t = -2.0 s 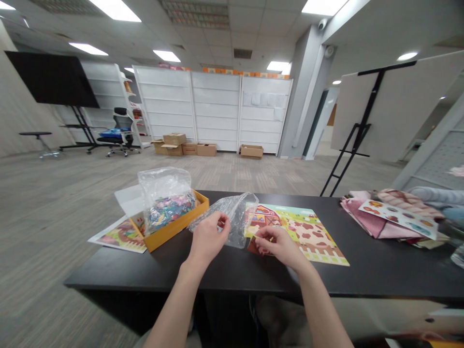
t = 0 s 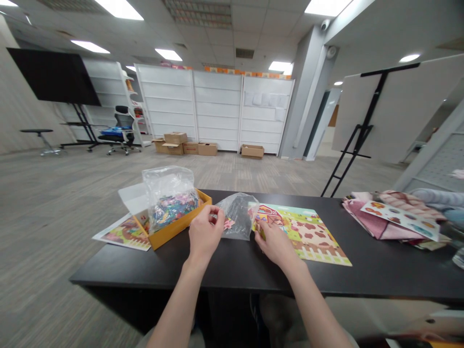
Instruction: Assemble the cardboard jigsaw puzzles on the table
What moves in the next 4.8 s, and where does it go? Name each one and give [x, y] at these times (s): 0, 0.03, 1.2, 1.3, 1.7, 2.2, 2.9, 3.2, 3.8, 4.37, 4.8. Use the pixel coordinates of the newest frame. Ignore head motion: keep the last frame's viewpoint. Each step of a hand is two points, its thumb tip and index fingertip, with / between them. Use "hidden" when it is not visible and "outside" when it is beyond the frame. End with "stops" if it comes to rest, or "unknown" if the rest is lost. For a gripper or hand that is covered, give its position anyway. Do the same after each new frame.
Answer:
clear printed plastic bag: [235, 216] [235, 216] [234, 220] [235, 220] [237, 221] [231, 216] [226, 225] [230, 228] stops
yellow-green puzzle piece: [257, 227] [257, 227] [253, 226] [253, 226] [249, 222] [243, 215] stops
pink and yellow puzzle piece: hidden hidden hidden hidden [273, 247] [273, 247] [273, 247] [273, 247] [273, 247] [279, 247] [283, 247]
left hand: [221, 212]/[220, 215] [221, 212]/[220, 215] [220, 213]/[219, 216] [220, 212]/[219, 217] [225, 214]/[223, 218] [233, 215]/[232, 218] [250, 219]/[251, 214] [274, 251]/[273, 250] [278, 252]/[277, 248] [274, 248]/[281, 247] [282, 253]/[283, 246]
right hand: [258, 232]/[256, 226] [259, 232]/[256, 225] [254, 238]/[258, 230] [253, 239]/[257, 228] [276, 212]/[279, 216] [250, 221]/[249, 210] [279, 236]/[281, 239] [283, 241]/[285, 239] [292, 239]/[296, 239] [290, 243]/[286, 243] [289, 244]/[286, 244]

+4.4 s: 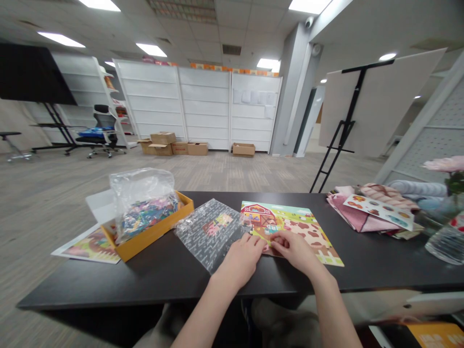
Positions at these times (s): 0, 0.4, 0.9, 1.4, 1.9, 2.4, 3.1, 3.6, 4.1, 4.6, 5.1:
pink and yellow puzzle piece: [261, 249] [265, 249] [266, 247] [267, 244] [265, 241] [263, 234] [261, 231] [233, 237] hidden hidden hidden
red and brown puzzle piece: hidden hidden hidden hidden hidden hidden hidden hidden hidden [268, 235] [256, 222]
left hand: [256, 250]/[264, 249] [264, 254]/[266, 247] [264, 252]/[266, 244] [266, 254]/[266, 248] [257, 247]/[264, 240] [255, 239]/[258, 236] [231, 242]/[233, 232] [219, 225]/[222, 222] [213, 224]/[217, 221] [213, 238]/[225, 239] [218, 235]/[225, 234]
right hand: [274, 243]/[270, 243] [273, 244]/[270, 244] [273, 247]/[269, 243] [271, 247]/[265, 239] [269, 243]/[261, 246] [264, 236]/[256, 234] [266, 222]/[266, 229] [232, 235]/[237, 233] [258, 228]/[260, 227] [262, 239]/[264, 231] [255, 226]/[254, 220]

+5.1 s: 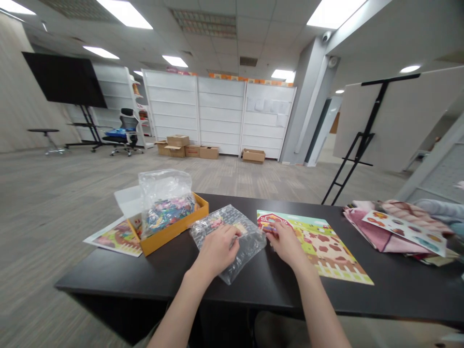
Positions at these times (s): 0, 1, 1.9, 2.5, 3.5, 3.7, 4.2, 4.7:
red and brown puzzle piece: [270, 230] [251, 250] [247, 258] [240, 257] [238, 255] [238, 255] [241, 258] [243, 259]
yellow puzzle piece: hidden hidden [279, 243] [282, 242] [281, 249] [280, 246] [244, 236] hidden
left hand: [233, 239]/[239, 238] [231, 227]/[234, 226] [244, 245]/[250, 246] [236, 242]/[241, 241] [233, 232]/[236, 228] [232, 228]/[235, 227] [237, 230]/[239, 230] [234, 241]/[240, 241]
right hand: [268, 234]/[267, 227] [250, 237]/[253, 237] [273, 245]/[275, 237] [279, 241]/[276, 232] [277, 246]/[277, 242] [277, 240]/[275, 235] [247, 241]/[244, 234] [299, 239]/[299, 238]

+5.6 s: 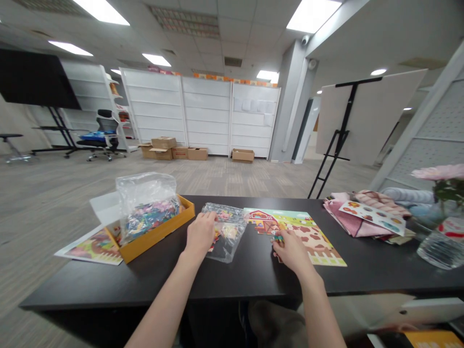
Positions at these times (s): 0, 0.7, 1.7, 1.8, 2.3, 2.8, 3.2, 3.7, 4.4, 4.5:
farm jigsaw puzzle: [295, 235] [295, 235] [289, 232] [287, 233] [283, 231] [287, 236] stops
brown and green puzzle piece: hidden hidden hidden hidden hidden [270, 248] [274, 248] [275, 248] [236, 250] [227, 249]
left hand: [209, 223]/[217, 221] [241, 247]/[251, 243] [266, 250]/[274, 245] [255, 246]/[267, 241] [261, 252]/[263, 243] [269, 263]/[267, 252] [269, 255]/[271, 250] [271, 253]/[275, 251] [234, 257]/[238, 251] [224, 255]/[227, 250]
right hand: [278, 240]/[276, 236] [277, 240]/[276, 235] [318, 247]/[319, 246] [316, 248]/[316, 249] [300, 247]/[298, 245] [277, 239]/[273, 238] [278, 241]/[274, 240] [284, 250]/[274, 243] [279, 242]/[274, 241] [279, 239]/[273, 239]

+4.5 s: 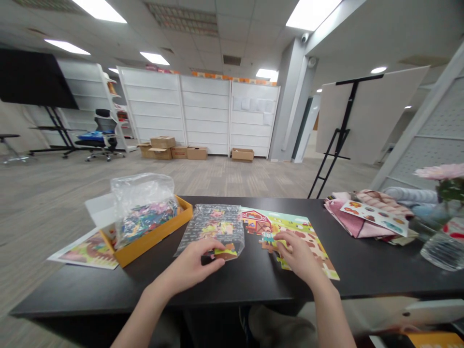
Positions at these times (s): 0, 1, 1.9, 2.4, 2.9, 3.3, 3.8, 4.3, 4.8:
red and brown puzzle piece: [215, 243] [215, 243] [215, 243] [215, 243] [215, 243] [215, 243] [215, 243] [215, 243] [202, 243]
teal and brown puzzle section: [268, 240] hidden hidden hidden hidden hidden [275, 243] [270, 246] [278, 246]
left hand: [222, 259]/[226, 254] [227, 242]/[225, 257] [271, 249]/[266, 244] [271, 248]/[268, 237] [270, 249]/[270, 240] [271, 249]/[270, 243] [273, 254]/[273, 241] [271, 257]/[265, 242] [251, 250]/[246, 247]
right hand: [279, 242]/[273, 242] [264, 236]/[255, 234] [281, 247]/[275, 242] [283, 248]/[275, 240] [281, 249]/[276, 242] [284, 249]/[276, 243] [284, 247]/[274, 236] [276, 246]/[272, 240] [284, 245]/[282, 240]

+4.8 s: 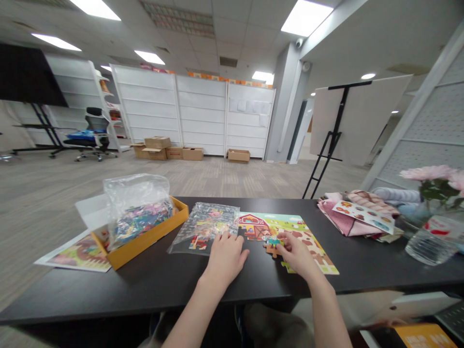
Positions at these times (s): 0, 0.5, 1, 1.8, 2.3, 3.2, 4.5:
teal and brown puzzle section: [273, 246] [267, 236] [266, 241] [270, 243] [269, 245] [271, 252] [229, 245]
red barn puzzle piece: [249, 232] hidden hidden [254, 236] [253, 235] [237, 231] [217, 236]
left hand: [246, 250]/[242, 247] [252, 241]/[247, 235] [256, 241]/[250, 235] [252, 239]/[250, 234] [255, 242]/[257, 229] [236, 236]/[240, 231] [225, 244]/[225, 231]
right hand: [279, 245]/[277, 240] [274, 232]/[270, 230] [273, 238]/[269, 237] [278, 238]/[273, 238] [276, 239]/[271, 238] [268, 240]/[268, 244] [236, 240]/[241, 240]

